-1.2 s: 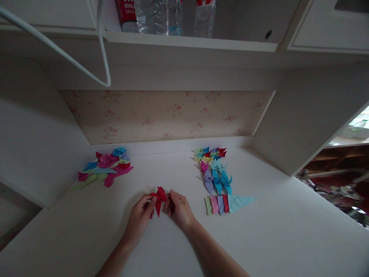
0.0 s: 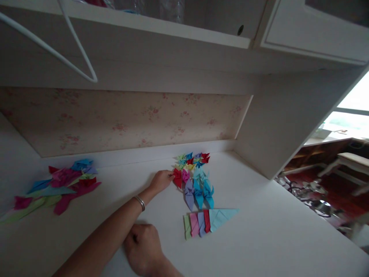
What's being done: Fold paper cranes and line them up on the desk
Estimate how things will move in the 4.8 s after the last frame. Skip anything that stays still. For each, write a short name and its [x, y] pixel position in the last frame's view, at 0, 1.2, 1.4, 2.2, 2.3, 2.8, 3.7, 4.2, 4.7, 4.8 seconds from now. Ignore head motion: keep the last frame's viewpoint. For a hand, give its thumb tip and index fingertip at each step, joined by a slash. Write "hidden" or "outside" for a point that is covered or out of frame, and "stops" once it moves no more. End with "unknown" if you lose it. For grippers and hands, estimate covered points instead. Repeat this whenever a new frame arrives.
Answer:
small red origami crane: [86, 183] [86, 183] [86, 183] [84, 184] [84, 185] [86, 185] [108, 213] [116, 225] [114, 234] [115, 234]
left hand: [175, 176]/[177, 177] [95, 237]/[100, 232] [93, 235]/[99, 233] [93, 232]/[100, 235] [93, 232]/[100, 235] [94, 230]/[98, 237] [90, 225]/[101, 221] [104, 227]/[113, 224] [109, 231]/[116, 229] [109, 231]/[116, 229]
right hand: [130, 237]/[125, 247] [122, 238]/[123, 257] [120, 233]/[119, 248] [88, 184]/[89, 182] [89, 184]/[90, 185] [92, 188]/[91, 183] [114, 212]/[116, 219] [122, 224]/[125, 231] stops

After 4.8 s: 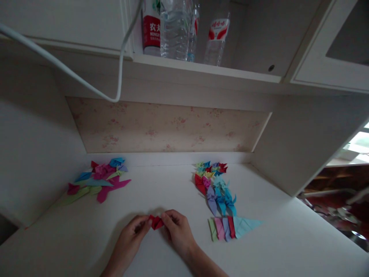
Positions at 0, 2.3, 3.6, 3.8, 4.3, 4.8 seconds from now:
small red origami crane: [156, 222] [224, 173] stops
light blue folded paper triangle: [93, 182] [93, 182] [93, 182] [94, 181] [111, 180] [160, 216]
left hand: [153, 219]/[154, 219] [149, 220]/[151, 228] [109, 195]/[114, 194] [110, 193]/[115, 191] [106, 178]/[108, 173] [139, 208]/[139, 201]

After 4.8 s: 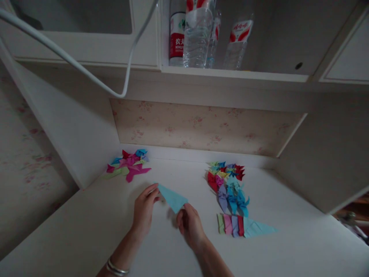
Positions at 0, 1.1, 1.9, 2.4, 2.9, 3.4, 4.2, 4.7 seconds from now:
light blue folded paper triangle: [173, 199] [174, 201] [182, 199] [186, 199] [179, 201] [173, 204] [168, 205] [176, 212]
left hand: [157, 188]/[157, 184] [166, 197]/[164, 189] [172, 201]/[172, 201] [175, 205]/[178, 206] [168, 198]/[174, 204] [170, 199]/[171, 202] [161, 194]/[165, 191] [178, 211]/[178, 216]
right hand: [185, 200]/[180, 214] [183, 202]/[182, 197] [191, 200]/[195, 193] [186, 200]/[182, 203] [183, 202]/[180, 196] [180, 204]/[175, 202] [182, 206]/[183, 202] [186, 216]/[183, 213]

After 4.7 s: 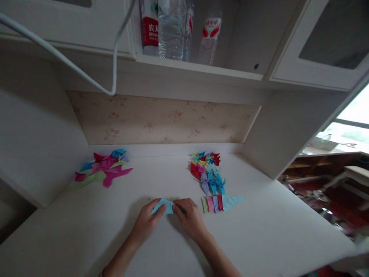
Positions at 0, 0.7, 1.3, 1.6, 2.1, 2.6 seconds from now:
light blue folded paper triangle: [164, 205] [169, 212] [233, 202] stops
left hand: [167, 204]/[167, 208] [173, 212]/[172, 216] [175, 212]/[177, 209] [176, 213]/[177, 212] stops
right hand: [175, 206]/[171, 204] [179, 214]/[173, 206] [238, 198]/[236, 201] [236, 196]/[235, 199] [234, 198]/[231, 193] [235, 197]/[233, 193]

